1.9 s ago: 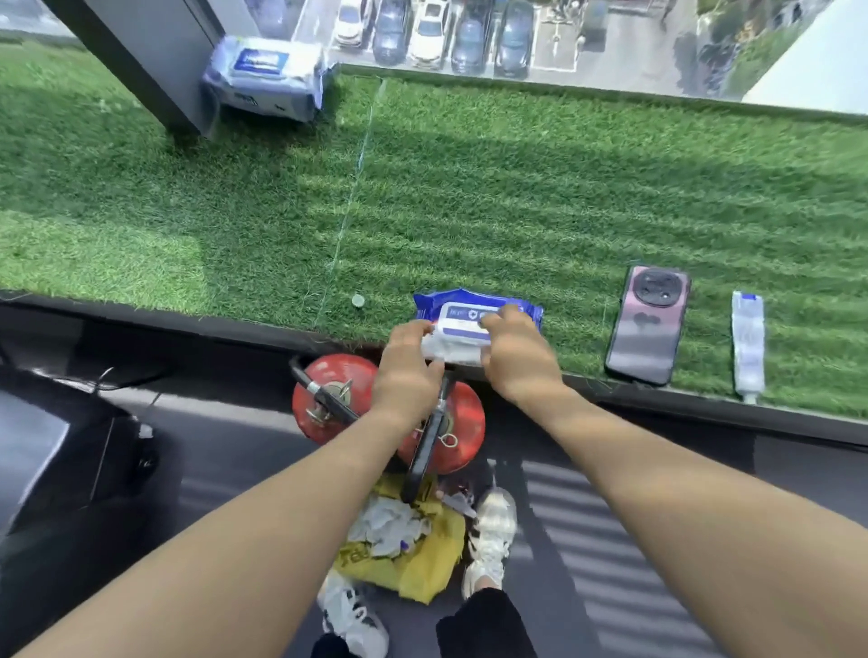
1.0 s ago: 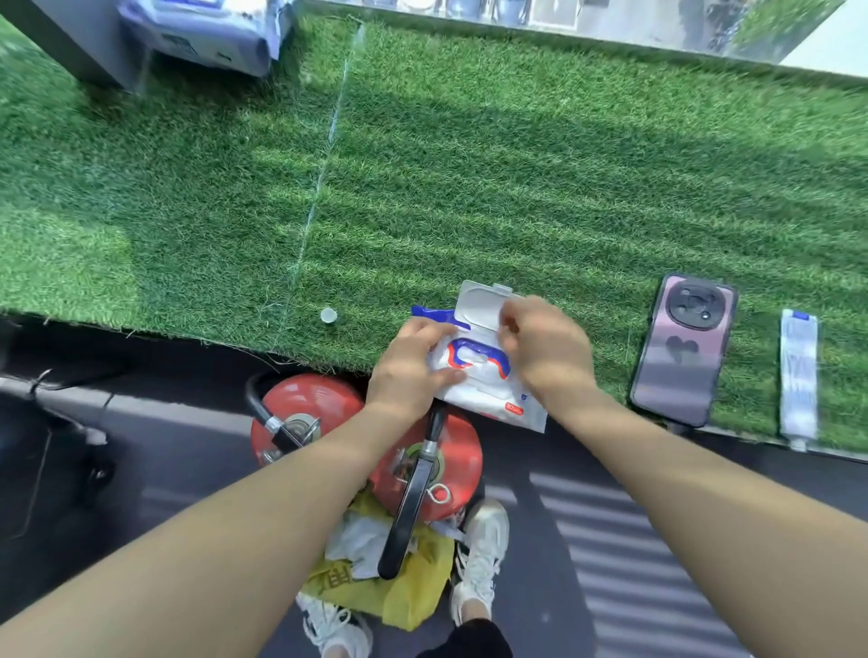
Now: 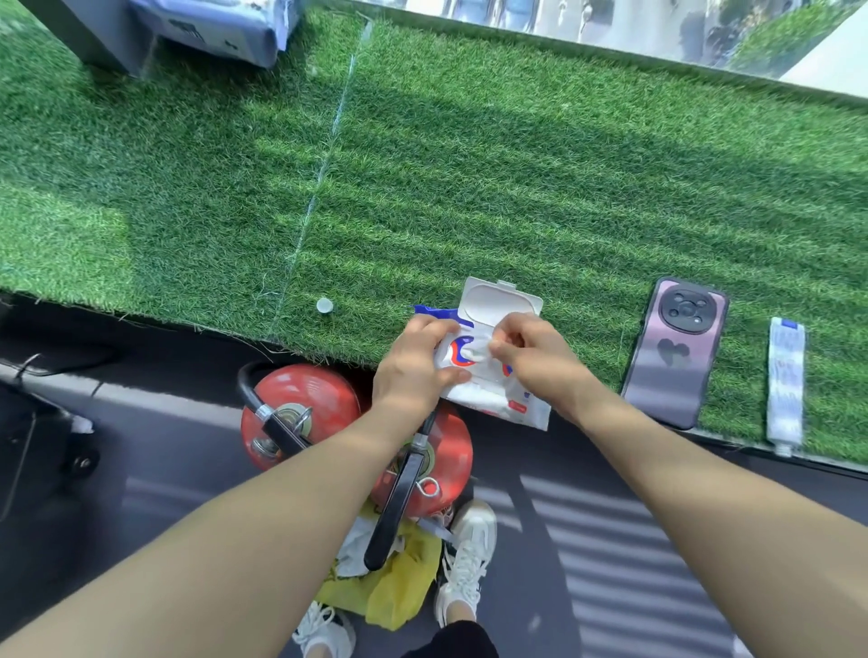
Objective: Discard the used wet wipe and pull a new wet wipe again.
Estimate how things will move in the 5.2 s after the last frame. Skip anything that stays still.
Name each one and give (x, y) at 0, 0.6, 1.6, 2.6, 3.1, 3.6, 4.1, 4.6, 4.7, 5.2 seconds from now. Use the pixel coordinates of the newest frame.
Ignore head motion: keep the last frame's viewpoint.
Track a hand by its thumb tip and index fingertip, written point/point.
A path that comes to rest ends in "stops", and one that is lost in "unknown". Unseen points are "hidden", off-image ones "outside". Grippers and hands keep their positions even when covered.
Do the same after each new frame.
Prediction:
blue and white wet wipe pack with flip lid: (475, 364) (482, 369) (492, 355) (504, 357) (515, 368) (482, 334) (486, 331) (478, 324) stops
white wet wipe: (483, 349) (486, 338) (513, 325) (534, 320) (542, 299) (561, 325) hidden hidden hidden (510, 427)
left hand: (467, 373)/(458, 326) (466, 344)/(459, 325) (507, 342)/(494, 333) (493, 330)/(496, 317) (491, 331)/(489, 311) (485, 340)/(492, 318) (490, 351)/(489, 318) (461, 381)/(487, 325) (459, 378)/(485, 325) (461, 369)/(474, 330)
right hand: (486, 340)/(493, 345) (500, 312)/(497, 326) (533, 301)/(528, 312) (506, 304)/(517, 309) (571, 249)/(564, 257) (579, 290)/(570, 289) (548, 312)/(508, 285) (521, 379)/(490, 337) (521, 384)/(491, 340) (532, 387)/(526, 359)

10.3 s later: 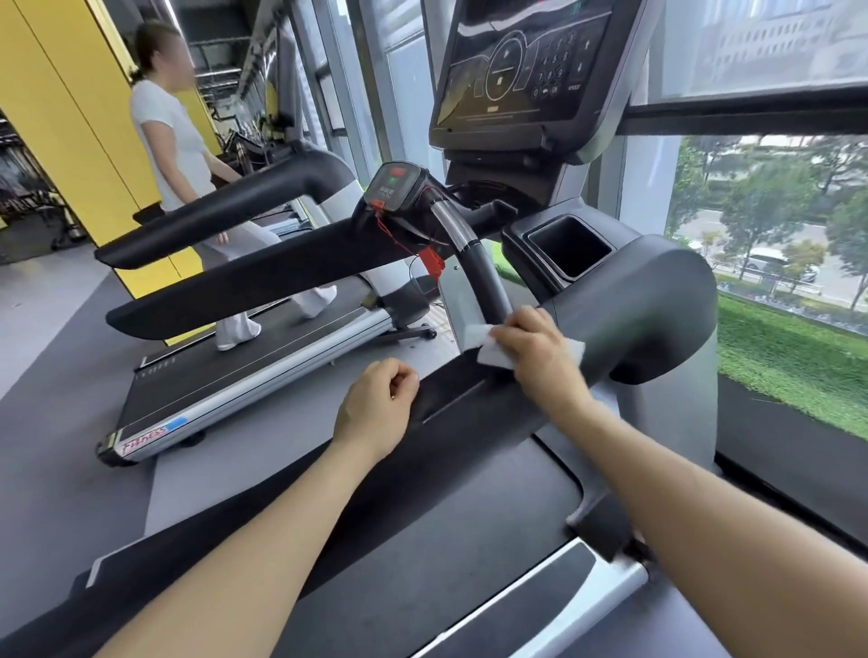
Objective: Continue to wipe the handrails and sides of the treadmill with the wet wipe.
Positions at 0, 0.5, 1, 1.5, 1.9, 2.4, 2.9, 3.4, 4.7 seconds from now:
white wet wipe: (509, 349) (443, 393) (506, 369) (582, 352) (544, 333) (532, 390) (532, 415) (519, 416) (475, 346)
left hand: (408, 372)/(413, 380) (416, 377)/(422, 382) (415, 372)/(421, 375) (422, 369)/(436, 364) (420, 372)/(433, 369) (419, 371)/(433, 368) (420, 370)/(430, 368) (421, 369)/(431, 365) (319, 425)/(344, 419)
right hand: (505, 341)/(495, 338) (442, 409)/(433, 388) (505, 386)/(502, 386) (583, 363)/(576, 358) (557, 357)/(556, 319) (510, 396)/(537, 367) (508, 426)/(551, 414) (481, 420)/(525, 393) (478, 338)/(476, 334)

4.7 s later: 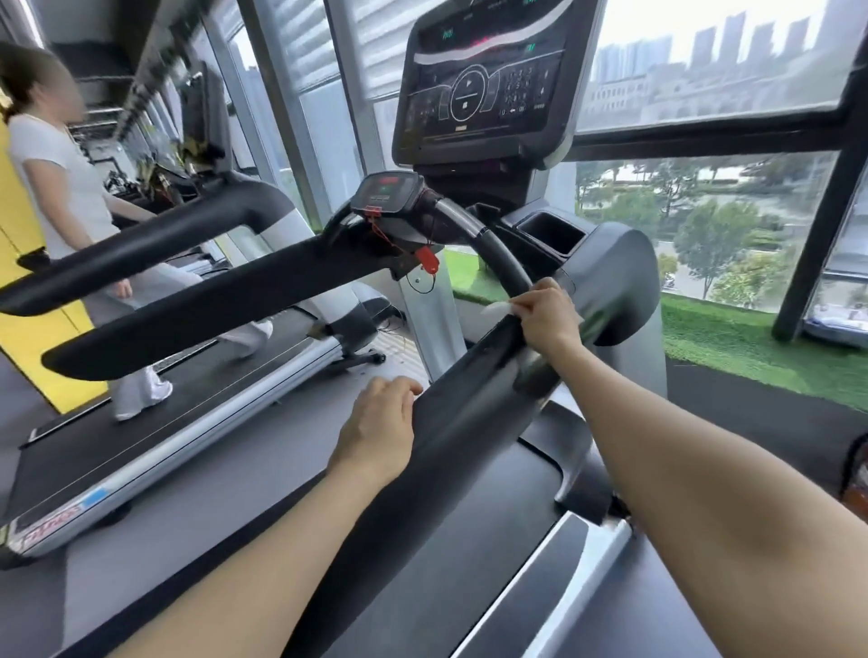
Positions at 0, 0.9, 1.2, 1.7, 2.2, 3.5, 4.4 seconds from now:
white wet wipe: (513, 309) (514, 362) (567, 363) (508, 413) (578, 366) (504, 418) (352, 534)
left hand: (403, 387)/(417, 384) (401, 389)/(414, 382) (400, 387)/(413, 386) (403, 388)/(412, 388) (405, 390)/(417, 392) (345, 455)/(359, 441) (275, 511)/(295, 503)
right hand: (517, 301)/(510, 300) (517, 386)/(524, 360) (563, 379)/(554, 371) (502, 444)/(517, 414) (559, 379)/(553, 361) (490, 424)/(511, 400) (306, 544)/(315, 478)

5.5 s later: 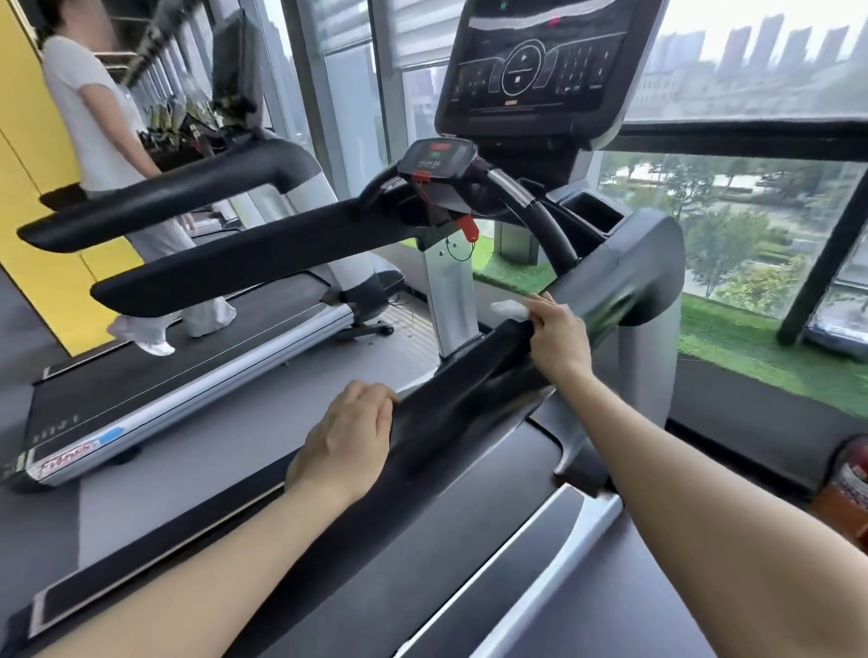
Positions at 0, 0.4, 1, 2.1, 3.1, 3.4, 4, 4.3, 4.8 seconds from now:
white wet wipe: (515, 311) (411, 401) (297, 503) (469, 443) (544, 396) (561, 371) (384, 488) (234, 607) (280, 575)
left hand: (385, 394)/(397, 398) (337, 424)/(358, 415) (259, 497)/(266, 504) (413, 422)/(437, 390) (402, 427)/(440, 398) (403, 430)/(439, 402) (298, 477)/(340, 455) (158, 574)/(214, 537) (200, 559)/(243, 517)
right hand: (545, 318)/(521, 300) (443, 424)/(414, 374) (316, 538)/(304, 471) (457, 469)/(493, 436) (525, 416)/(545, 389) (542, 391)/(569, 375) (370, 478)/(401, 445) (221, 597)/(248, 555) (264, 604)/(314, 559)

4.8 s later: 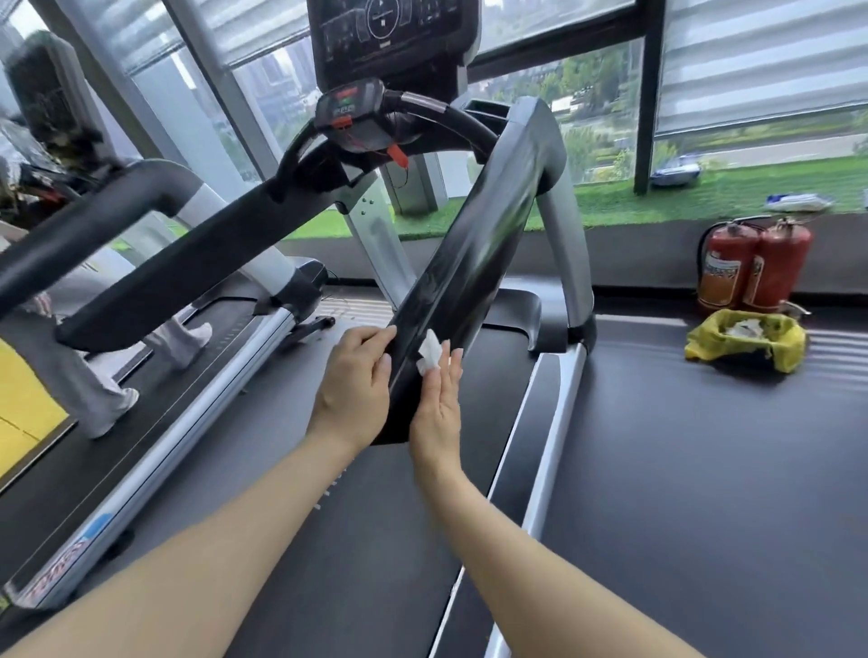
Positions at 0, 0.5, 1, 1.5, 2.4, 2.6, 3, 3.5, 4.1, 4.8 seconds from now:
white wet wipe: (430, 351) (506, 264) (504, 278) (476, 349) (390, 309) (414, 279) (392, 314) (341, 423) (462, 203) (424, 275)
left hand: (379, 353)/(389, 325) (386, 344)/(397, 321) (382, 346)/(392, 325) (380, 346)/(394, 324) (368, 371)/(377, 344) (372, 374)/(379, 350) (366, 376)/(375, 368) (318, 398)/(327, 385) (410, 292)/(403, 282) (401, 321)/(400, 308)
right hand: (432, 365)/(445, 337) (502, 256)/(492, 262) (496, 270)/(476, 278) (466, 339)/(437, 350) (396, 312)/(406, 286) (411, 271)/(419, 254) (399, 310)/(398, 288) (383, 432)/(334, 385) (477, 185)/(466, 185) (434, 270)/(427, 271)

